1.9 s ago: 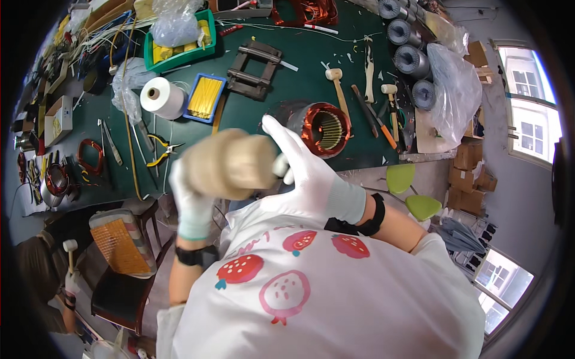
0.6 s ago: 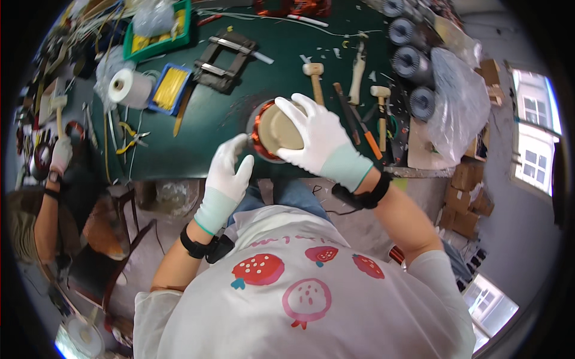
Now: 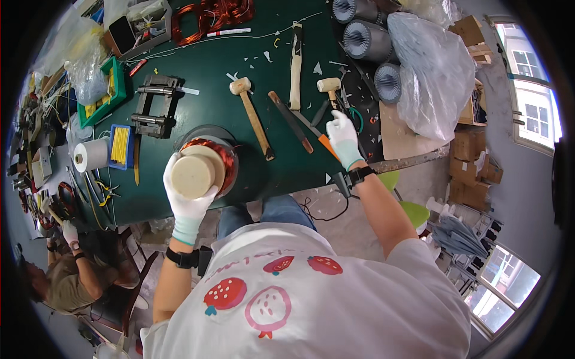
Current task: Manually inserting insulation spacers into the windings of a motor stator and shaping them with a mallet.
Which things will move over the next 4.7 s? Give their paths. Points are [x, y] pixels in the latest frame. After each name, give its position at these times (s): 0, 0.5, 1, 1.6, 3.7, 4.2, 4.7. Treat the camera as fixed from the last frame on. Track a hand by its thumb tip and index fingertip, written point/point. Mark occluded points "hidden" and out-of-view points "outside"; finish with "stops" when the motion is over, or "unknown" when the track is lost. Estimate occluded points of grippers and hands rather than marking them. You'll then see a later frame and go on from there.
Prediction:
beige stepped cylindrical forming plug: [197, 173] [200, 167] [210, 161] [202, 168] [192, 164] [183, 163] [182, 151]
motor stator with copper windings: [210, 162] [210, 162] [210, 162] [210, 162] [200, 162] [193, 162] [192, 153]
small mallet with black-taped handle: [333, 100] [333, 89] [263, 155] [358, 60] [317, 100] stops
flat cream shaping paddle: [296, 68] [296, 68] [296, 68] [296, 68] [227, 113] [230, 89] [199, 135]
left hand: [215, 186]/[176, 156] [219, 178]/[180, 154] [232, 172]/[202, 143] [221, 174]/[190, 157] [211, 187]/[213, 165] [198, 180]/[197, 167] [199, 168]/[201, 154]
right hand: [329, 124]/[331, 113] [332, 122]/[330, 120] [281, 184]/[287, 176] [320, 134]/[321, 149] [256, 141]/[241, 114] [248, 115]/[239, 86] [240, 147]/[215, 126]

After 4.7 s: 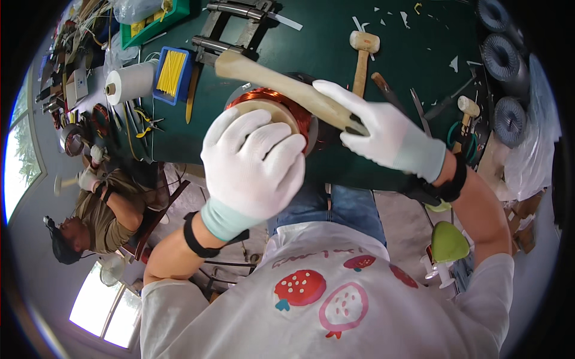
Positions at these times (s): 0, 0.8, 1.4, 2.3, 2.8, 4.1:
beige stepped cylindrical forming plug: [266, 121] [281, 111] [294, 126] [287, 146] [274, 147] [190, 133]
motor stator with copper windings: [273, 113] [295, 99] [303, 111] [288, 125] [273, 127] [268, 144]
flat cream shaping paddle: [289, 90] [310, 77] [311, 96] [317, 112] [327, 33] [451, 73]
left hand: [286, 152]/[299, 138] [308, 149]/[326, 132] [320, 165]/[336, 140] [313, 190]/[330, 170] [294, 192]/[309, 170] [208, 155]/[189, 138]
right hand: [349, 132]/[321, 89] [381, 108]/[361, 71] [388, 108]/[378, 61] [378, 142]/[368, 93] [358, 94]/[323, 48] [360, 159]/[353, 138]

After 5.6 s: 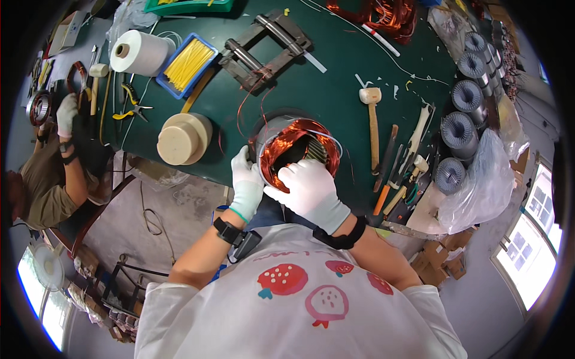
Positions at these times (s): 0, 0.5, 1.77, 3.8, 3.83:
motor stator with copper windings: [296, 153] [328, 137] [327, 135] [330, 145] [331, 143]
large wooden-handled mallet: [373, 124] [373, 124] [417, 155] [510, 179] [511, 179]
left hand: [260, 161]/[255, 147] [307, 172]/[283, 120] [290, 126]/[287, 105] [297, 145]/[291, 119] [297, 142]/[293, 115]
right hand: [271, 186]/[291, 182] [320, 184]/[323, 159] [450, 200]/[446, 193] [474, 191]/[471, 181] [472, 197]/[472, 183]

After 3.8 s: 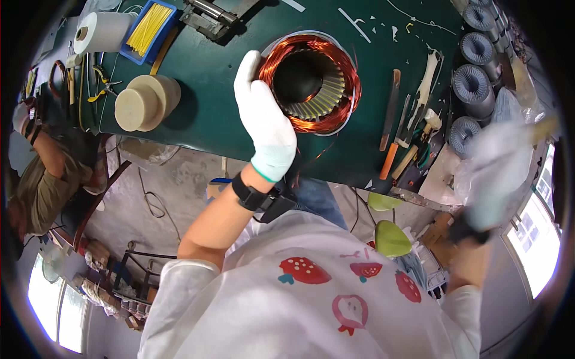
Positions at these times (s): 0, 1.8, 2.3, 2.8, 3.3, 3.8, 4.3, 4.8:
beige stepped cylindrical forming plug: [146, 103] [146, 103] [146, 103] [146, 103] [149, 108] [315, 90] [309, 80] [303, 80]
large wooden-handled mallet: [544, 127] [541, 112] [346, 142] [359, 141] [407, 163] [418, 150] [494, 251] [404, 87]
left hand: [257, 82]/[253, 56] [260, 93]/[246, 63] [258, 78]/[257, 51] [256, 76]/[258, 47] [152, 123]/[117, 96] [314, 136]/[330, 54] [317, 118]/[299, 54] [239, 135]/[239, 121]
right hand: [499, 153]/[496, 135] [517, 127]/[508, 120] [438, 155]/[432, 160] [397, 196]/[397, 187] [396, 214]/[394, 220] [398, 214]/[396, 217] [432, 229]/[436, 230] [393, 152]/[402, 131]

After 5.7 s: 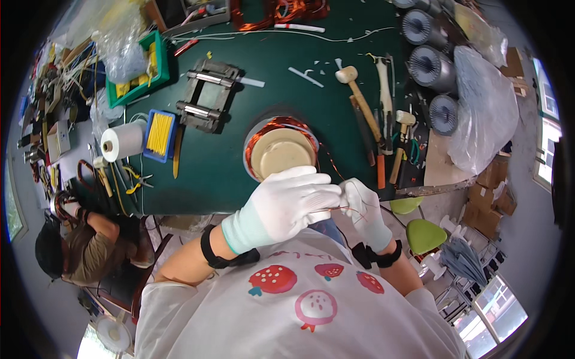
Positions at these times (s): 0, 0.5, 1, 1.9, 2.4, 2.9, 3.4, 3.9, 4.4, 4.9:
beige stepped cylindrical forming plug: [283, 156] [283, 156] [282, 161] [292, 160] [289, 158] [293, 150] [307, 146] [285, 149] [282, 151] [280, 158]
motor stator with copper windings: [281, 148] [281, 148] [284, 148] [286, 147] [281, 149] [284, 144] [294, 137] [276, 141] stops
flat cream shaping paddle: [385, 97] [385, 97] [377, 85] [332, 52] [310, 80] [309, 123] [302, 117] [296, 112] [327, 95] [329, 103]
left hand: [321, 213]/[329, 200] [304, 199]/[305, 186] [290, 168]/[289, 139] [300, 172]/[303, 146] [298, 184]/[313, 150] [310, 168]/[319, 142] [309, 149]/[315, 128] [296, 161]/[307, 127] [290, 166]/[308, 135] [280, 174]/[293, 133]
right hand: [350, 186]/[339, 195] [392, 145]/[385, 134] [382, 108]/[387, 100] [322, 96]/[305, 82] [348, 107]/[334, 90] [343, 143]/[336, 112] [363, 110]/[351, 98] [341, 135]/[333, 103] [335, 132]/[338, 101] [340, 138]/[340, 101]

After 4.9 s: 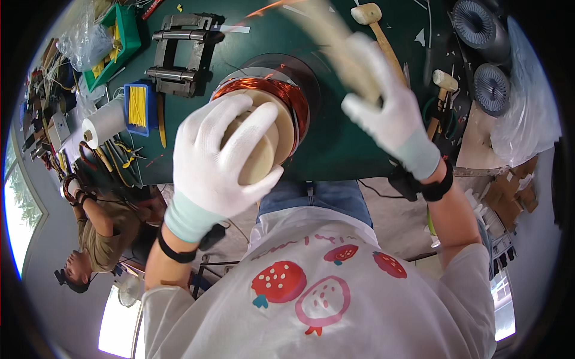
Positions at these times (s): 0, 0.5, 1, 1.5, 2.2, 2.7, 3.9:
beige stepped cylindrical forming plug: [256, 136] [264, 135] [144, 176] [163, 160] [163, 160] [163, 160] hidden
motor stator with copper windings: [264, 108] [270, 102] [270, 108] [270, 108] [239, 78] [290, 90] [270, 103]
flat cream shaping paddle: [340, 49] [379, 40] [386, 49] stops
left hand: [258, 158]/[264, 106] [265, 165]/[260, 108] [152, 185]/[117, 178] [275, 171]/[262, 135] [242, 76]/[231, 76] [246, 140]/[257, 126] [238, 79]/[256, 52]
right hand: [351, 103]/[352, 48] [391, 95]/[389, 58] [339, 181]/[332, 164] [328, 148]/[320, 127] [302, 70]/[276, 64] [265, 128]/[274, 127] [359, 172]/[352, 162]

